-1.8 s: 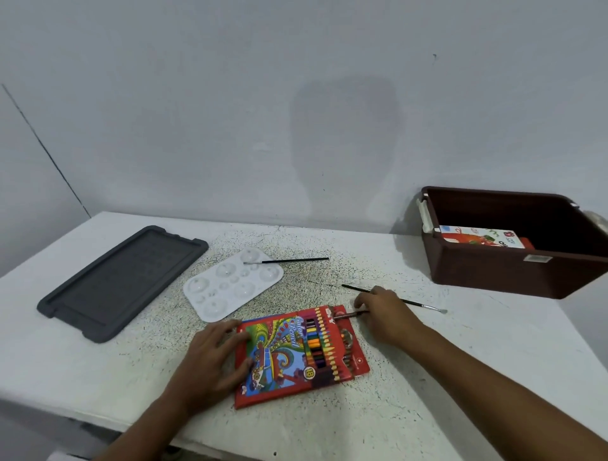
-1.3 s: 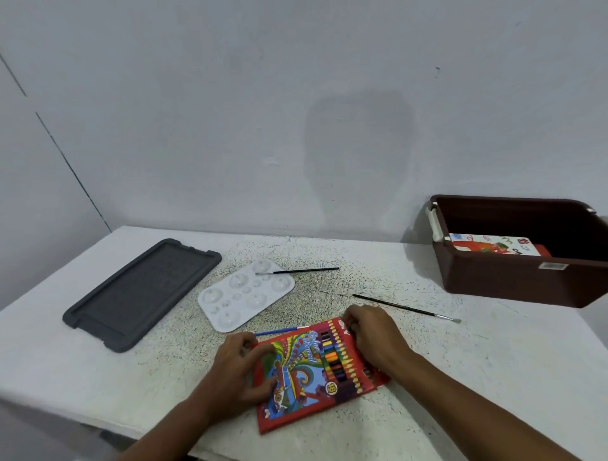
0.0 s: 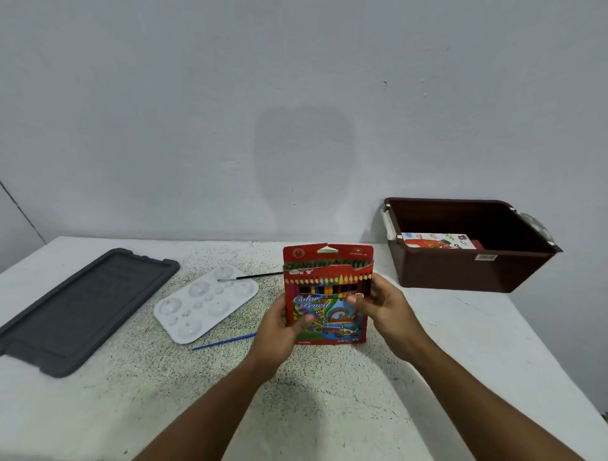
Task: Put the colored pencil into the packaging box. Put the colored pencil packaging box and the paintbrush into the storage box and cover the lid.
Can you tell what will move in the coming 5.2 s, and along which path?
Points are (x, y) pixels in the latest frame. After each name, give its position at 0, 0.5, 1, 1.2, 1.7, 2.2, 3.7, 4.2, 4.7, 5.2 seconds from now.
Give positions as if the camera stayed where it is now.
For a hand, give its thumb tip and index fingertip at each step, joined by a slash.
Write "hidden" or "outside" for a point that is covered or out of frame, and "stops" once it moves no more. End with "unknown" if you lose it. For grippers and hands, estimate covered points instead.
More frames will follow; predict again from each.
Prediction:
red colored pencil box: (328, 294) (328, 288) (400, 179) (442, 173) (457, 210) (456, 233) (368, 265) stops
black paintbrush: (371, 304) (371, 304) (371, 304) (371, 304) (371, 304) (371, 304) (235, 327) (219, 306) (262, 287) (259, 280)
blue paintbrush: (231, 340) (231, 340) hidden hidden hidden hidden (244, 335) (253, 291) (262, 254) (267, 247)
brown storage box: (464, 245) (464, 245) (464, 245) (464, 245) (464, 245) (464, 245) (391, 269) (387, 269) stops
left hand: (313, 317)/(308, 297) (310, 302)/(308, 288) (358, 208)/(340, 203) (396, 191)/(365, 180) (429, 219)/(422, 190) (425, 231)/(433, 226) (247, 339)/(246, 329) (235, 299)/(231, 303) (269, 272)/(266, 270) (270, 270)/(267, 279)
right hand: (349, 296)/(347, 281) (348, 279)/(349, 263) (425, 163)/(433, 153) (469, 168)/(482, 163) (482, 221)/(503, 215) (484, 245)/(492, 248) (389, 272)/(394, 272) (414, 252)/(429, 244) (410, 262)/(425, 249) (407, 259)/(425, 246)

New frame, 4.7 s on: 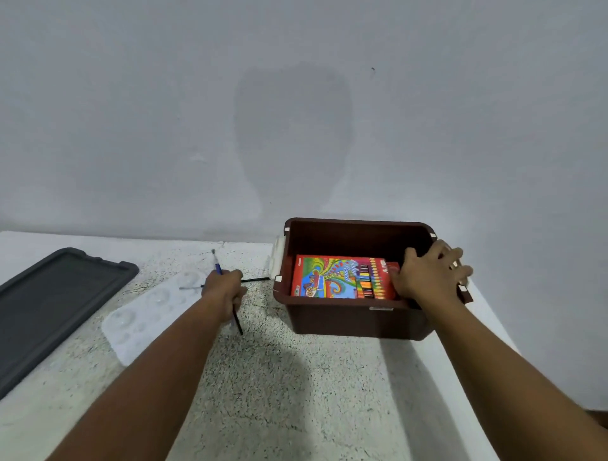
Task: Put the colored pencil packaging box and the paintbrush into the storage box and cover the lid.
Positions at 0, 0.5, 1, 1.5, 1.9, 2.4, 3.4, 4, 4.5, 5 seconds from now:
black paintbrush: (229, 298) (228, 287) (267, 189) (370, 236) hidden hidden hidden hidden hidden hidden
blue paintbrush: (219, 270) (226, 263) (267, 188) (379, 237) (371, 252) hidden hidden hidden hidden hidden
thin black paintbrush: (237, 281) (226, 283) (264, 170) (384, 217) (369, 238) hidden hidden hidden hidden hidden
brown storage box: (363, 280) (364, 280) (363, 280) (360, 282) (360, 282) (364, 280) (327, 291) (311, 288) (288, 289) (285, 297)
white paint palette: (155, 315) (155, 315) (155, 315) (155, 315) (155, 315) (162, 301) (312, 249) (286, 288) (223, 294) (223, 294)
gray plastic lid: (47, 309) (47, 309) (47, 309) (47, 309) (47, 309) (47, 309) (47, 309) (47, 309) (47, 309) (170, 219)
left hand: (238, 279)/(235, 278) (240, 276)/(237, 285) (255, 213)/(266, 174) (350, 237)/(407, 203) (362, 250)/(396, 224) (243, 246)/(242, 243) (321, 265)/(326, 253) (285, 262)/(288, 261) (93, 312)/(96, 313) (180, 206)/(186, 203)
right hand: (393, 273)/(410, 259) (390, 270)/(410, 255) (406, 261)/(432, 242) (441, 254)/(464, 238) (433, 251)/(455, 236) (423, 257)/(445, 250) (403, 267)/(406, 273) (388, 260)/(394, 263) (369, 262)/(379, 263) (358, 230)/(369, 232)

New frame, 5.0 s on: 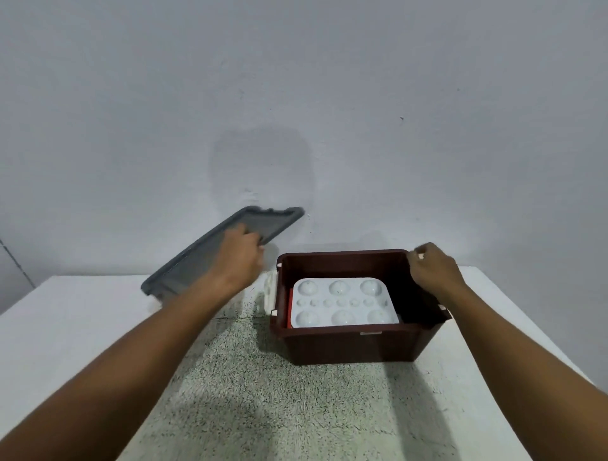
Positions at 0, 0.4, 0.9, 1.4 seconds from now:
gray plastic lid: (220, 253) (343, 249) (351, 284) (351, 290)
left hand: (259, 240)/(260, 236) (371, 280)/(373, 267) (294, 270)/(286, 263) (280, 282)/(282, 274)
right hand: (410, 250)/(416, 251) (402, 240)/(414, 230) (430, 282)/(426, 277) (425, 293)/(431, 276)

